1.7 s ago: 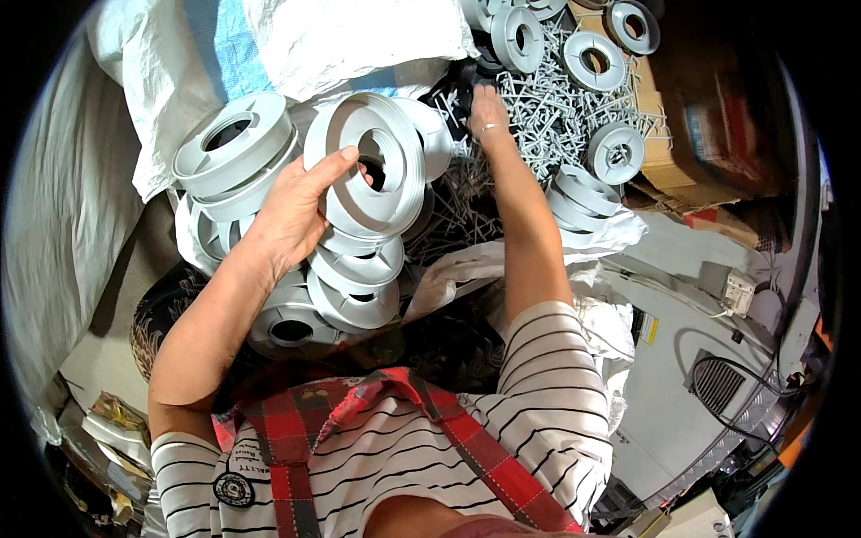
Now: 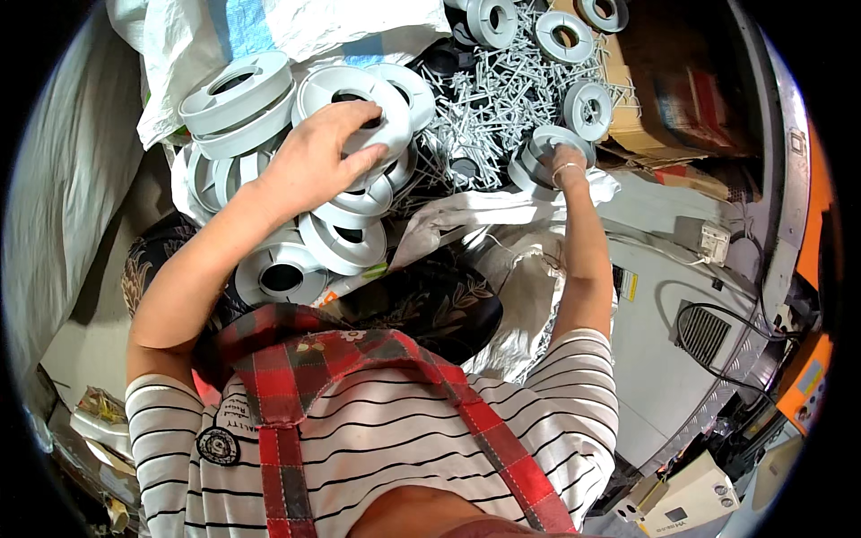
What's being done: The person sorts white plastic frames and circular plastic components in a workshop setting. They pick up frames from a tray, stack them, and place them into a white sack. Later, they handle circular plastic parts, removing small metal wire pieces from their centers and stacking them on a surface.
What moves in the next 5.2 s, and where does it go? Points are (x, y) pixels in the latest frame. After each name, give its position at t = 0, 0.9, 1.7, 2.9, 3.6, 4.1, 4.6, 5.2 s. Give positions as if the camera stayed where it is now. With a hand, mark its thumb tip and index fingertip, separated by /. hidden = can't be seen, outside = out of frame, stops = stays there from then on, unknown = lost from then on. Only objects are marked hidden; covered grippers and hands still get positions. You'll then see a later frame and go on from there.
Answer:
grey plastic ring: (352, 114) (333, 92) stops
grey plastic ring: (558, 152) (378, 113) (402, 161) (354, 67) stops
grey plastic ring: (541, 169) (541, 169) hidden (393, 125) (410, 133) (407, 168) (405, 141) (332, 54)
grey plastic ring: (529, 182) (529, 182) (529, 182) (529, 182) (529, 182) (529, 182) (529, 182) (525, 163)
black threaded cap: hidden hidden (438, 156) (347, 40) (347, 40) (347, 40) (347, 40) hidden
black threaded cap: hidden hidden hidden hidden (439, 133) (429, 179) (432, 147) (330, 42)
left hand: (376, 149)/(375, 111) (366, 94)/(383, 109) (395, 121)/(420, 135) (385, 115)/(396, 121) (392, 105)/(416, 118) (399, 130)/(413, 145) (405, 129)/(423, 138) (365, 120)/(369, 46)
right hand: (540, 152)/(556, 141) (469, 95)/(466, 87) (432, 184)/(436, 112) (473, 139)/(477, 139) (453, 131)/(468, 104) (449, 198)/(418, 152) (435, 157)/(435, 141) (512, 171)/(533, 154)

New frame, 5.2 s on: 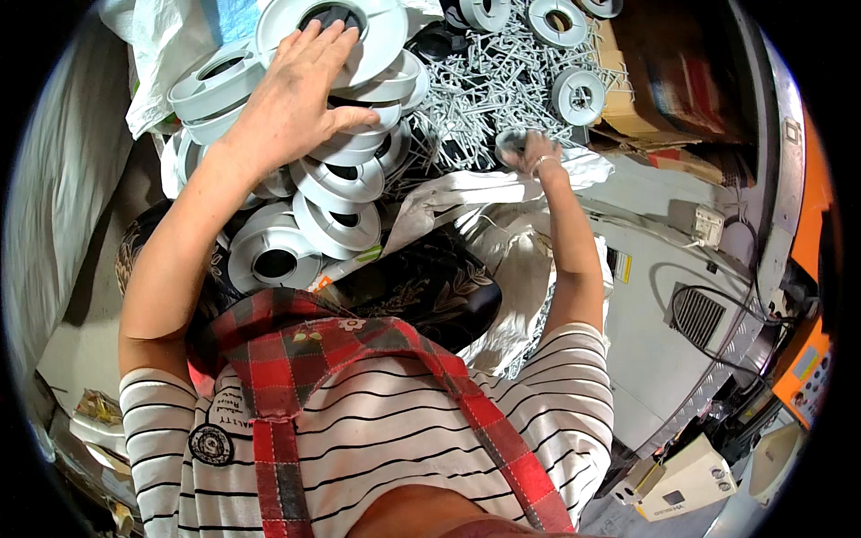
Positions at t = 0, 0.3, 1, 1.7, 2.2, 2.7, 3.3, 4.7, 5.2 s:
grey plastic ring: (332, 32) (371, 19) stops
grey plastic ring: (519, 148) (472, 95) (428, 157) (388, 176) (410, 139) (416, 135) (412, 157) (335, 43) (335, 43)
grey plastic ring: (579, 97) (579, 97) (579, 97) (579, 97) (579, 97) (579, 97) (579, 97) (392, 139) (384, 123)
grey plastic ring: (557, 22) (557, 22) (557, 22) (557, 22) (557, 22) (557, 22) (557, 22) (557, 22) (522, 25)
black threaded cap: (330, 22) hidden hidden hidden hidden hidden (442, 59) stops
black threaded cap: hidden hidden hidden (417, 159) (440, 135) (446, 133) (431, 163) (341, 40) (341, 40)
left hand: (362, 100)/(369, 26) (392, 114)/(402, 119) (398, 169)/(404, 146) (405, 172)/(403, 163) (403, 131)/(419, 138) (408, 128)/(426, 134) (407, 127)/(415, 147) (387, 137)/(389, 115) (375, 122)/(359, 104)
right hand: (506, 155)/(527, 139) (480, 151)/(484, 116) (444, 148)/(444, 142) (438, 151)/(442, 151) (424, 173)/(454, 109) (429, 163)/(446, 103) (435, 191)/(438, 129) (500, 16)/outside (480, 36)/(501, 13)

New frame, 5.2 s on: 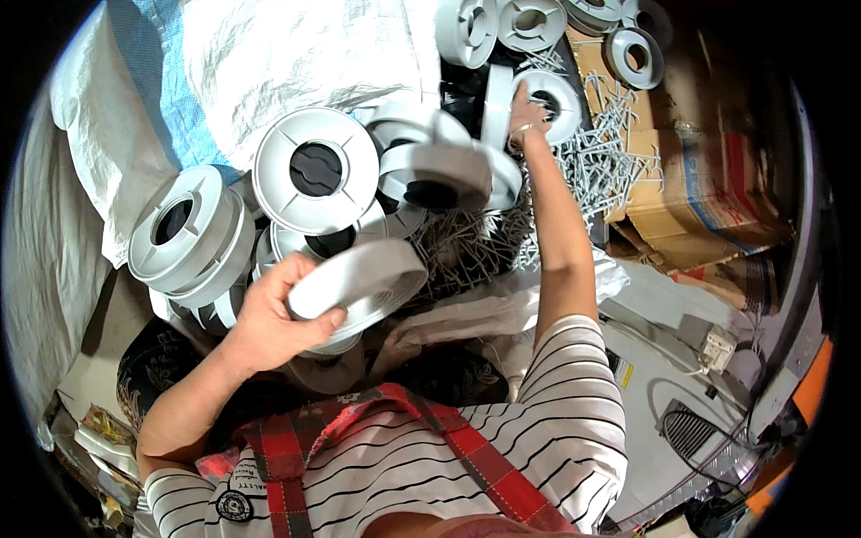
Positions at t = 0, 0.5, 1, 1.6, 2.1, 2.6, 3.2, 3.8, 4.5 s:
grey plastic ring: (435, 175) (426, 260) (418, 197) stops
grey plastic ring: (358, 289) (255, 240) (247, 242) (261, 232) (374, 282) (386, 295) (376, 312) (392, 334) (392, 334)
grey plastic ring: (498, 108) (459, 323) (435, 280) stops
grey plastic ring: (549, 106) (474, 312) (469, 279) stops
grey plastic ring: (465, 30) (465, 30) (465, 30) (465, 30) (465, 30) (465, 30) (465, 30) (373, 166) (290, 245)
black threaded cap: hidden hidden hidden (439, 227) (397, 289) (407, 321) (368, 338) (381, 337) (381, 337)
black threaded cap: hidden hidden hidden hidden hidden hidden hidden (451, 140) (430, 197)
left hand: (337, 317)/(322, 287) (249, 287)/(231, 219) (243, 293)/(224, 216) (257, 306)/(248, 235) (320, 333)/(352, 316) (336, 371)/(369, 344) (361, 399)/(367, 351) (317, 286)/(302, 229) (262, 261)/(284, 240)
right hand: (499, 117)/(526, 86) (453, 278)/(442, 259) (453, 142)/(464, 95) (434, 253)/(425, 224) (359, 331)/(398, 271) (398, 383)/(363, 346) (486, 166)/(486, 174) (407, 185)/(408, 178) (440, 117)/(468, 117)

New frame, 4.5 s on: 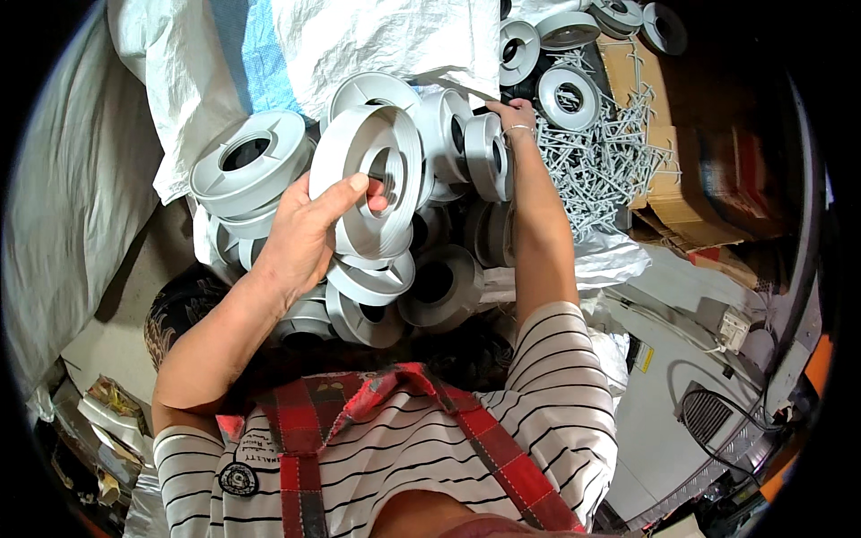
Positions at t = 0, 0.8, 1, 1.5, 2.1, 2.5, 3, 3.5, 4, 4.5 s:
grey plastic ring: (367, 182) (396, 239) (402, 254) (408, 262) (407, 219) (418, 233) (425, 238) (379, 211) (379, 244) (381, 269)
grey plastic ring: (568, 97) (568, 97) (568, 97) (568, 97) (568, 97) (568, 97) (568, 97) (568, 97) (567, 109) (412, 178)
black threaded cap: (489, 157) (464, 230) (434, 259) (435, 277) (438, 244) (449, 251) (446, 270) (381, 225) (395, 236) (385, 261)
left hand: (357, 176)/(371, 169) (400, 224)/(410, 212) (401, 236)/(424, 226) (410, 264)/(434, 246) (408, 279)/(408, 231) (411, 260)/(423, 235) (416, 277)/(430, 246) (388, 311)/(413, 238) (397, 252)/(402, 218) (397, 183)/(409, 164)
right hand: (484, 103)/(507, 106) (483, 208)/(486, 203) (434, 256)/(463, 205) (444, 292)/(449, 239) (452, 253)/(477, 183) (417, 276)/(451, 208) (448, 276)/(430, 231) (522, 152)/(539, 145) (536, 131)/(563, 114) (456, 213)/(461, 179)

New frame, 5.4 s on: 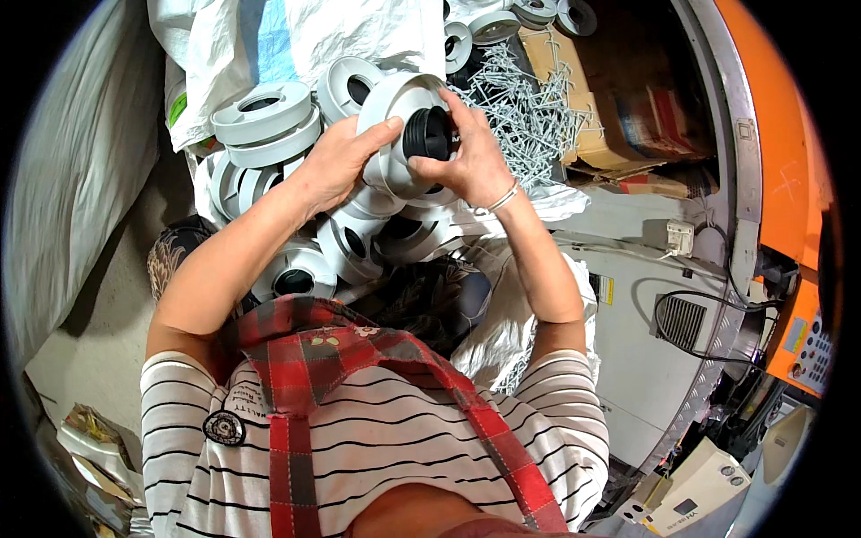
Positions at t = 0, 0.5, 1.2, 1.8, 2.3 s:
grey plastic ring: (406, 133) (405, 159) (415, 138) (403, 111) (407, 142)
black threaded cap: (428, 136) (428, 165) (431, 149) (420, 123) (409, 142)
left hand: (395, 118)/(410, 126) (398, 130)/(415, 138) (410, 135)/(421, 133) (405, 164)/(397, 119) (396, 210)/(408, 167)
right hand: (419, 159)/(443, 97) (442, 190)/(412, 140) (436, 177)/(425, 129) (437, 113)/(424, 131) (448, 65)/(472, 71)

